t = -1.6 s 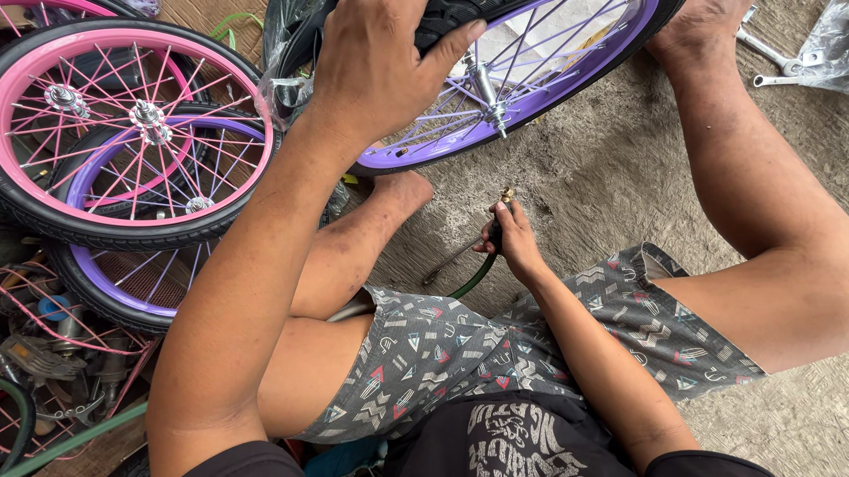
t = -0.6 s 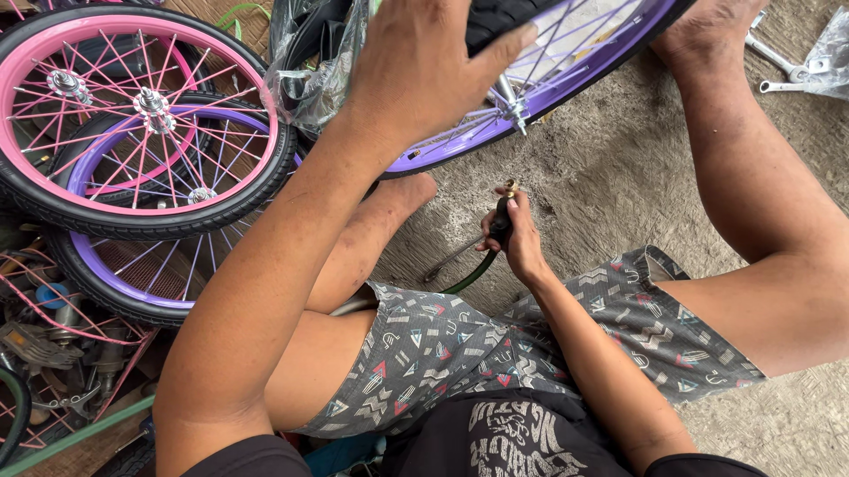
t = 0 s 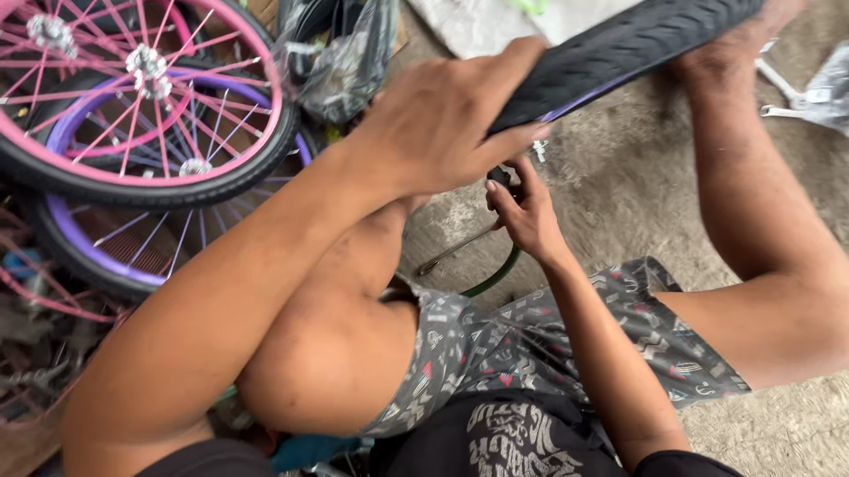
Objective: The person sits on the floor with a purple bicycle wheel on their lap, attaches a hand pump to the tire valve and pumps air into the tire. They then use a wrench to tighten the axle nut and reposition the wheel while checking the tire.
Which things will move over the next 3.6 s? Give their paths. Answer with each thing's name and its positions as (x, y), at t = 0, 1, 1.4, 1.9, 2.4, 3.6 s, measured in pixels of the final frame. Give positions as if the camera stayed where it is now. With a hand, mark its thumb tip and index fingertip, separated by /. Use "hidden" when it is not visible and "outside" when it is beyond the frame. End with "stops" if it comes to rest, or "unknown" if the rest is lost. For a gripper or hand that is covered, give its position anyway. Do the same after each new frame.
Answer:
purple bicycle wheel with black tire: (570, 86) (576, 75) (581, 72) (588, 70) (589, 62) (597, 62)
green air hose with brass nozzle: (501, 186) (468, 192) (471, 192) (463, 192) stops
left hand: (530, 134)/(521, 47) (577, 112)/(564, 30) (580, 113)/(573, 18) (581, 110)/(573, 23) (580, 103)/(569, 24) (582, 101)/(560, 34)
right hand: (488, 186)/(493, 163) (443, 190)/(448, 182) (443, 189)/(452, 186) (439, 192)/(435, 181) (438, 191)/(446, 184) (436, 190)/(444, 193)

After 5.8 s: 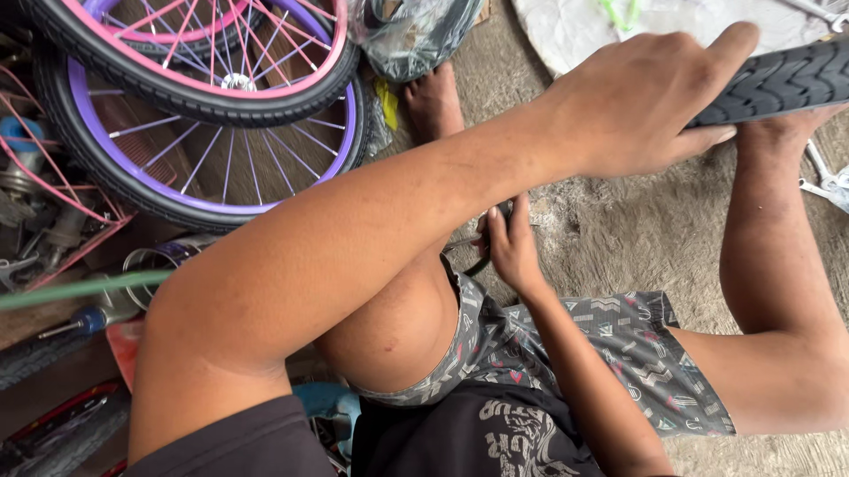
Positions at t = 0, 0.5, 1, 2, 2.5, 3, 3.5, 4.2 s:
purple bicycle wheel with black tire: (743, 90) (746, 82) (745, 79) (609, 264) (606, 263) (606, 270) (603, 268) (645, 228)
left hand: (719, 131)/(740, 38) (717, 127)/(737, 33) (711, 119)/(731, 33) (495, 206)/(483, 182) (498, 193)/(476, 144) (498, 196)/(490, 191) (495, 193)/(487, 190) (464, 139)/(469, 99)

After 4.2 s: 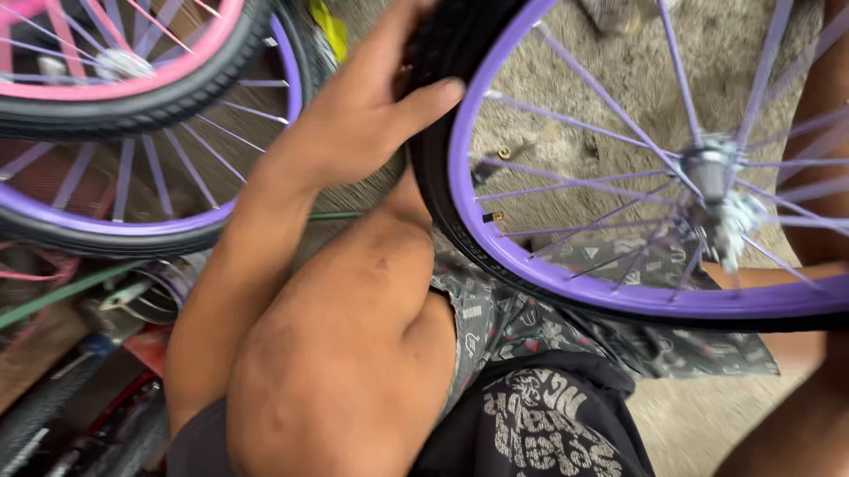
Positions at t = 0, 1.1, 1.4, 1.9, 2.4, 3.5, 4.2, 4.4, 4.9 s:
purple bicycle wheel with black tire: (703, 166) (659, 77) (639, 85) (667, 106) (748, 70) (801, 90) (771, 77) (806, 84) (754, 31)
green air hose with brass nozzle: (488, 167) (488, 167) (488, 167) (488, 167) (488, 167) (501, 164) (533, 167) (594, 148) (765, 174)
left hand: (449, 101)/(447, 30) (467, 232)/(452, 138) (488, 223)/(479, 155) (599, 232)/(581, 135) outside/(629, 25) (738, 145)/outside (676, 125)/outside (680, 157)/outside (524, 139)/(562, 19)
right hand: outside/(830, 244) (839, 34)/outside (846, 16)/outside (792, 64)/(768, 33) (542, 142)/(531, 142) (459, 148)/(472, 181) (515, 131)/(523, 134) (590, 112)/(579, 116) (733, 164)/(769, 111)

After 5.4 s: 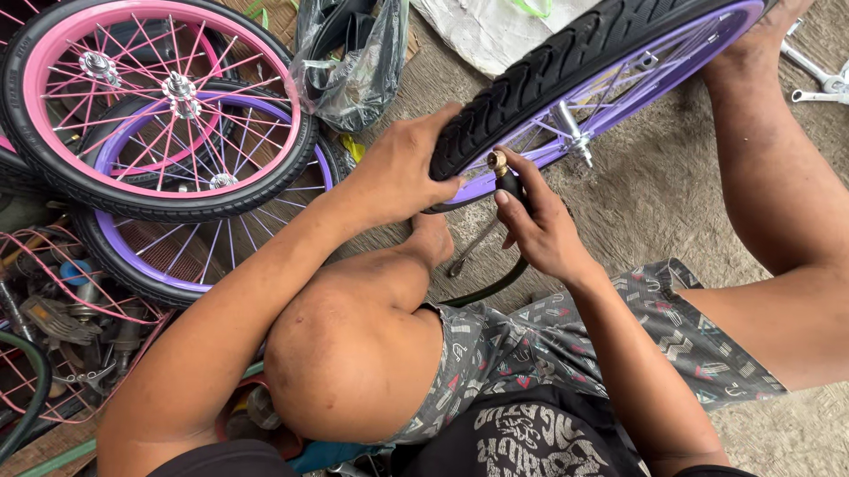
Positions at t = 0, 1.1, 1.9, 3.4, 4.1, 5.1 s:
purple bicycle wheel with black tire: (584, 99) (604, 114) (612, 114) (614, 113) (613, 111) (622, 108)
left hand: (461, 182)/(463, 108) (473, 180)/(488, 109) (485, 178)/(493, 119) (492, 181)/(500, 124) (492, 182)/(499, 126) (490, 183)/(494, 121)
right hand: (498, 197)/(500, 151) (498, 194)/(497, 159) (494, 193)/(494, 168) (501, 197)/(505, 186) stops

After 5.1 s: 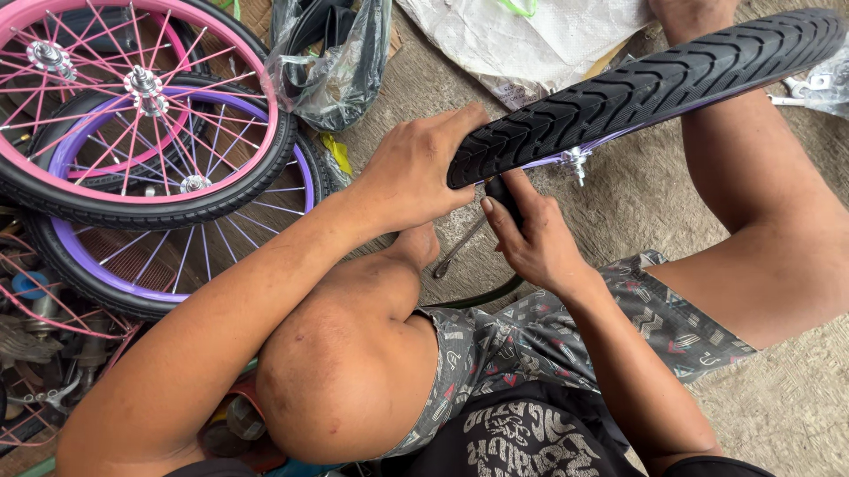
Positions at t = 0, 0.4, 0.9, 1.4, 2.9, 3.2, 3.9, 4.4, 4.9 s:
purple bicycle wheel with black tire: (610, 109) (610, 114) (495, 141) (463, 130) (461, 131) (461, 134) (491, 190) (454, 251) (437, 265)
green air hose with brass nozzle: (501, 199) (505, 207) (517, 237) stops
left hand: (478, 185)/(481, 121) (465, 187)/(473, 123) (360, 183)/(356, 144) (334, 207)/(319, 170) (340, 208)/(328, 189) (339, 211)/(324, 186) (324, 195)/(337, 160) (325, 188)/(328, 149) (298, 184)/(310, 150)
right hand: (486, 202)/(492, 184) (491, 214)/(498, 181) (719, 153)/(671, 147) (664, 58)/(611, 49) (643, 72)/(594, 83) (642, 82)/(592, 87) (708, 167)/(650, 179) (584, 355)/(559, 311) (533, 392)/(525, 341)

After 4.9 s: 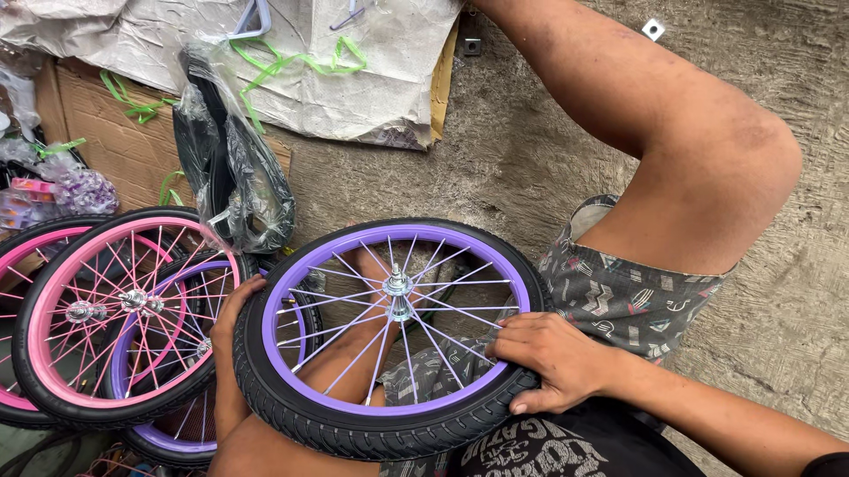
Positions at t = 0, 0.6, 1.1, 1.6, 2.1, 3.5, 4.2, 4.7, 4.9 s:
purple bicycle wheel with black tire: (395, 325) (391, 322) (355, 205) (325, 223) (317, 224) (347, 218) (294, 199) (340, 185) (347, 175)
green air hose with brass nozzle: (448, 276) (448, 276) (448, 276) (448, 276) (436, 288) hidden hidden hidden hidden
left hand: (264, 312)/(259, 282) (237, 290)/(273, 281) (220, 276)/(217, 241) (295, 243)/(240, 195) (297, 247)/(242, 199) (339, 214)/(293, 189) (287, 225)/(263, 212) (334, 220)/(311, 180) (365, 206)/(333, 176)
right hand: (512, 414)/(502, 357) (514, 441)/(505, 368) (473, 318)/(458, 270) (481, 264)/(480, 238) (452, 272)/(454, 257) (414, 159)/(415, 148) (395, 157)/(392, 145) (397, 164)/(390, 149) (410, 140)/(402, 122)

